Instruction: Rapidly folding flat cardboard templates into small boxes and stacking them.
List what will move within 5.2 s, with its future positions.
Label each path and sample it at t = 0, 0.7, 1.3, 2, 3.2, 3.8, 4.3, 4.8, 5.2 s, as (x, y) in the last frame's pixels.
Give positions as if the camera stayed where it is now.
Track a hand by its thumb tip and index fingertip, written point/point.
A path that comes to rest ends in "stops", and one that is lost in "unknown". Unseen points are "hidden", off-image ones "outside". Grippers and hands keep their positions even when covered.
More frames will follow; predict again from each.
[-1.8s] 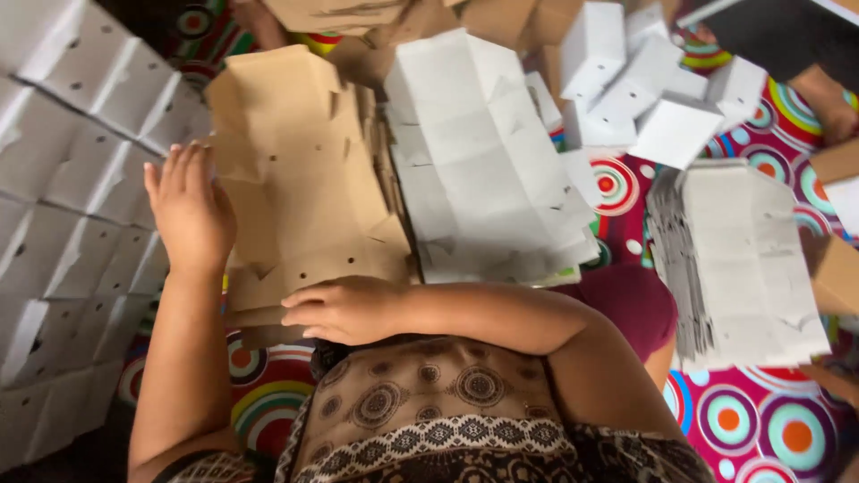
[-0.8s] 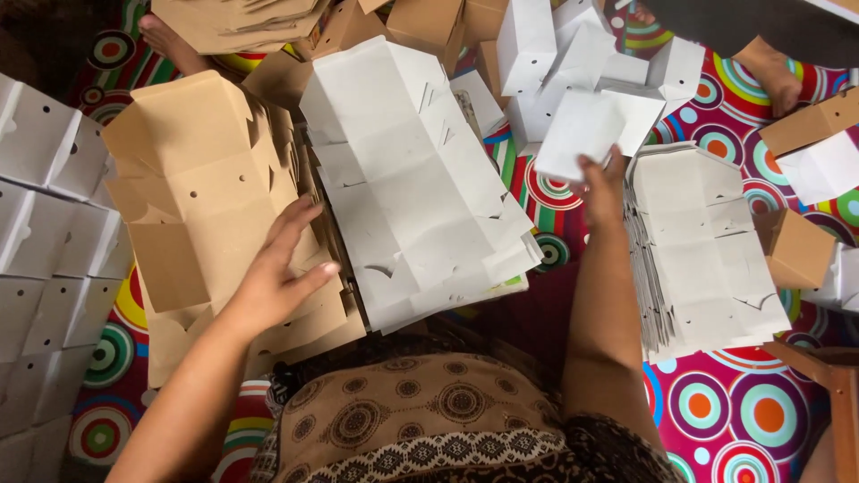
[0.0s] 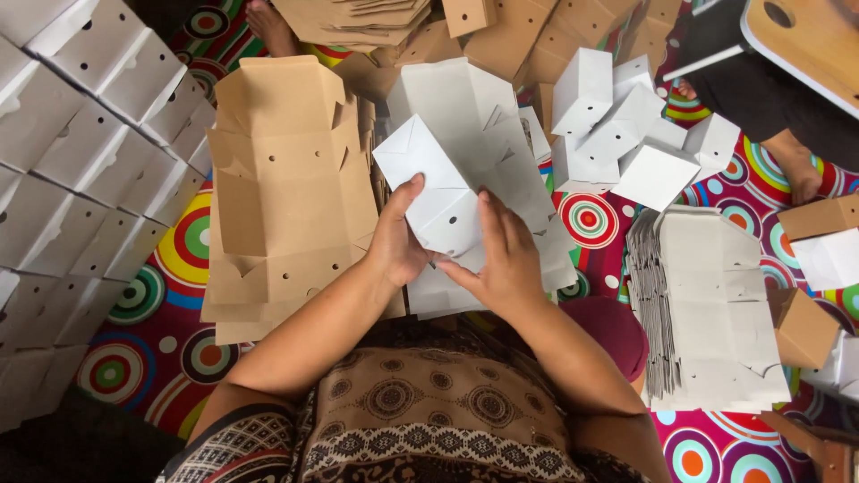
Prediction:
white cardboard box: (429, 185) (438, 194) (502, 224) (474, 213) (494, 189) (481, 182) (474, 174) (485, 175) (488, 171)
left hand: (419, 170)/(435, 181) (420, 252)/(413, 180) (431, 237)/(450, 240) (408, 216)/(447, 226) (470, 251)/(476, 222) (449, 211)/(452, 212) (462, 215)/(460, 220) (443, 194)/(451, 180) (419, 124)/(409, 128)
right hand: (440, 259)/(481, 193) (489, 221)/(450, 231) (602, 158)/(600, 163) (520, 225)/(526, 228) (474, 222)/(475, 227) (503, 222)/(500, 225) (487, 232)/(486, 238) (539, 228)/(541, 231) (466, 284)/(463, 288)

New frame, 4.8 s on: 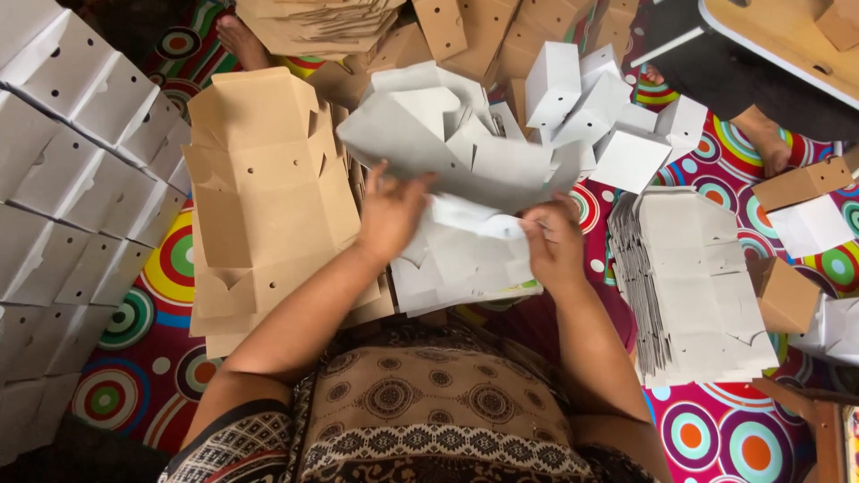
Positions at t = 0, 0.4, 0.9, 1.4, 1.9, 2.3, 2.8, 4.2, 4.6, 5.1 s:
white cardboard box: (459, 168) (464, 162) (504, 121) (420, 117) stops
white cardboard box: (592, 113) (592, 113) (592, 113) (634, 75) (516, 160) (427, 216) (423, 220) (452, 199) (442, 231) (439, 225)
left hand: (425, 191)/(432, 177) (394, 123)/(385, 127) (466, 254)/(472, 205) (456, 278)/(465, 225) (473, 212)/(445, 153) (406, 272)/(401, 160) (440, 279)/(407, 171) (428, 252)/(417, 177) (394, 240)/(425, 230) (378, 223)/(421, 211)
right hand: (522, 217)/(524, 221) (454, 278)/(452, 283) (541, 130)/(563, 110) (590, 118)/(619, 110) (559, 193)/(527, 187) (495, 244)/(475, 222) (488, 249)/(507, 209) (504, 232)/(519, 196) (492, 216)/(496, 204) (491, 208)/(494, 194)

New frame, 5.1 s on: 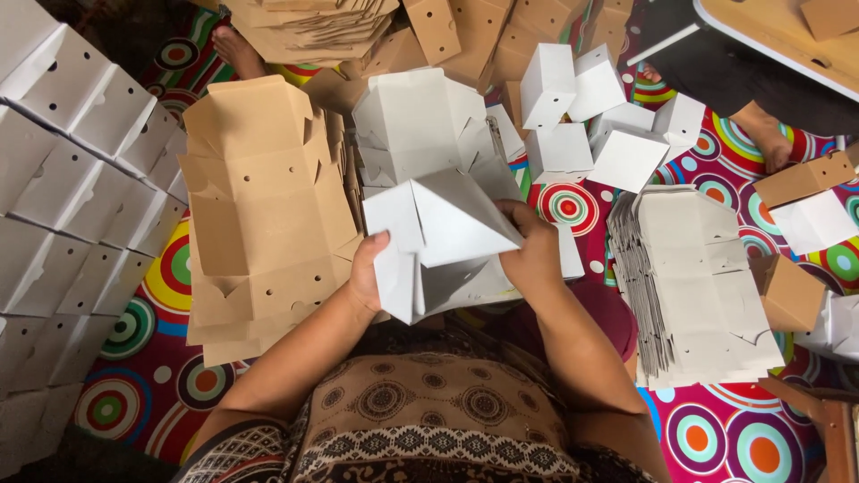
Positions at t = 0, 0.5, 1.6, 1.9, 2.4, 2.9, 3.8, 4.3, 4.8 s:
white cardboard box: (436, 241) (449, 223) (423, 204) (433, 206) (421, 187) (432, 186) (496, 175) (493, 175) (452, 272)
white cardboard box: (568, 251) (568, 251) (568, 251) (568, 251) (568, 251) (568, 251) (568, 251) (568, 251) (561, 224)
left hand: (380, 237)/(422, 224) (377, 218)/(427, 223) (358, 228)/(405, 212) (416, 220)/(444, 218) (466, 248)/(466, 232) (431, 223)/(430, 226) (382, 148)/(396, 148) (449, 297)/(460, 257) (429, 293)/(455, 250)
right hand: (491, 220)/(494, 207) (518, 187)/(536, 179) (515, 212)/(518, 209) (440, 239)/(449, 225) (459, 240)/(464, 252) (510, 226)/(508, 226) (429, 291)/(423, 275) (579, 226)/(577, 220) (563, 258)/(561, 254)

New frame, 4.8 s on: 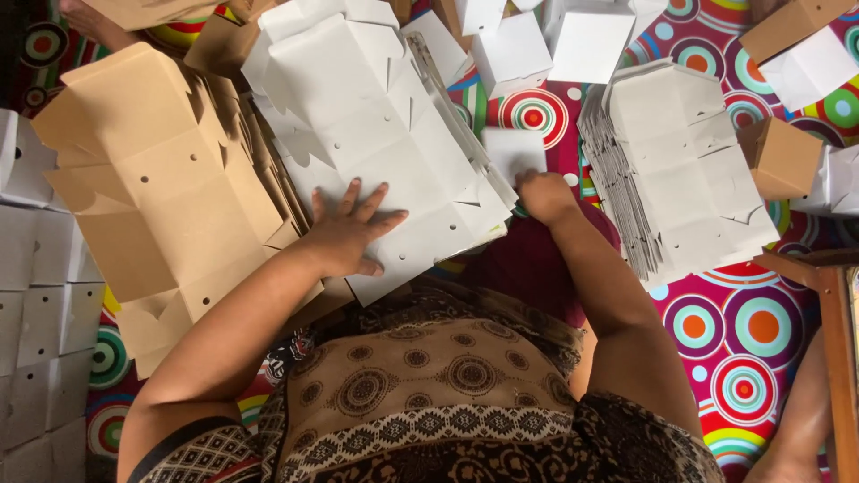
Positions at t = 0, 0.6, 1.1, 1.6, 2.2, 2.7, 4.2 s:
white cardboard box: (514, 156) (422, 160) (397, 170) (403, 148) (355, 142) (346, 149) (341, 134)
left hand: (380, 268)/(400, 214) (439, 225)/(351, 86) (408, 241)/(350, 131) (337, 183)/(365, 165) (292, 175)/(335, 156) (322, 207)/(295, 160) (362, 189)/(365, 197)
right hand: (525, 189)/(524, 184) (479, 197)/(483, 227) (455, 173)/(454, 137) (482, 159)/(507, 130) (447, 182)/(445, 177) (409, 218)/(420, 222) (398, 205)/(399, 213)

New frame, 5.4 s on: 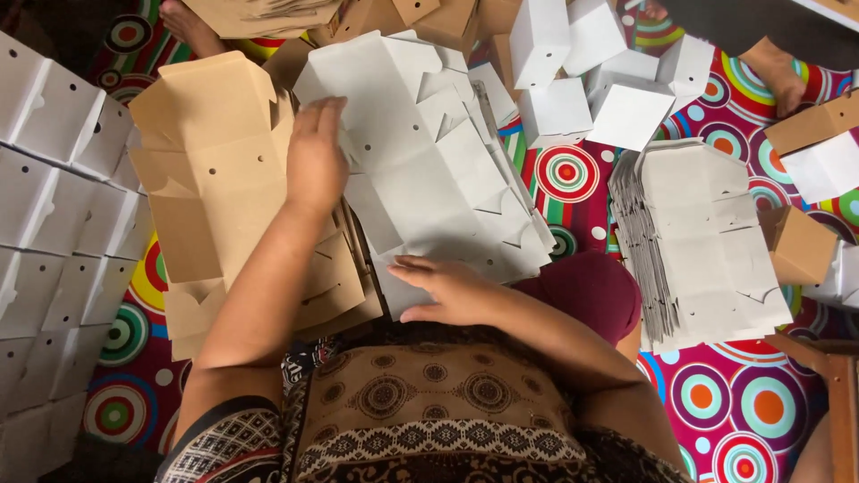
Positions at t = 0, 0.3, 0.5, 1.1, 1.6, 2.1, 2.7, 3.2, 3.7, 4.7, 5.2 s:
white cardboard box: (423, 174) (425, 141) (324, 116) stops
white cardboard box: (540, 42) (540, 42) (545, 30) outside (408, 184) (377, 185) (392, 205) (397, 197) (406, 211) (425, 187) (407, 211)
left hand: (324, 135)/(343, 97) (445, 276)/(443, 220) (442, 291)/(450, 226) (459, 249)/(447, 199) (362, 197)/(399, 172) (346, 171)/(357, 186) (375, 240)/(351, 172) (373, 211)/(408, 203) (376, 216)/(407, 208) (348, 211)/(414, 220) (333, 207)/(413, 208)
right hand: (404, 320)/(387, 264) (511, 103)/(515, 89) (529, 61)/(569, 30) (593, 6)/(588, 8) (492, 175)/(441, 200) (410, 230)/(428, 183) (450, 214)/(411, 232) (466, 211)/(460, 201) (456, 224)/(445, 218) (485, 206)/(477, 203) (461, 220)/(460, 214)

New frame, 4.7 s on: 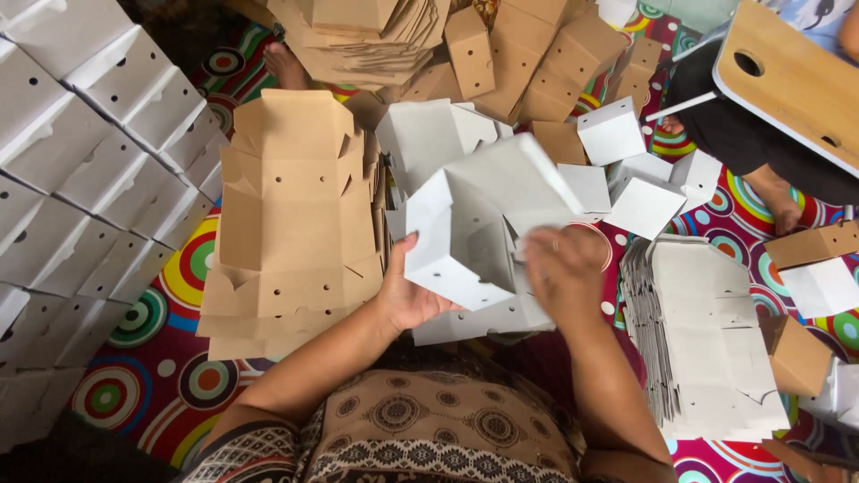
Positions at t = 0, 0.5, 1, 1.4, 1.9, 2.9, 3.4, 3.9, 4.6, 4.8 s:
white cardboard box: (483, 221) (464, 239) (472, 229) (471, 206) (450, 205) (473, 227) (468, 214) (498, 234) (504, 234) (524, 225)
left hand: (407, 231)/(460, 251) (395, 224)/(464, 239) (395, 230)/(461, 247) (393, 234)/(459, 243) (429, 255)/(456, 233) (499, 311)/(517, 276) (449, 267)/(447, 259) (447, 257)/(460, 215) (457, 263)/(477, 253) (465, 242)/(468, 238)
right hand: (530, 250)/(524, 245) (507, 258)/(508, 252) (514, 256)/(515, 257) (504, 265)/(501, 258) (477, 291)/(492, 240) (475, 283)/(473, 280) (499, 265)/(492, 269) (541, 273)/(535, 273) (559, 308)/(557, 312) (519, 335)/(514, 339)

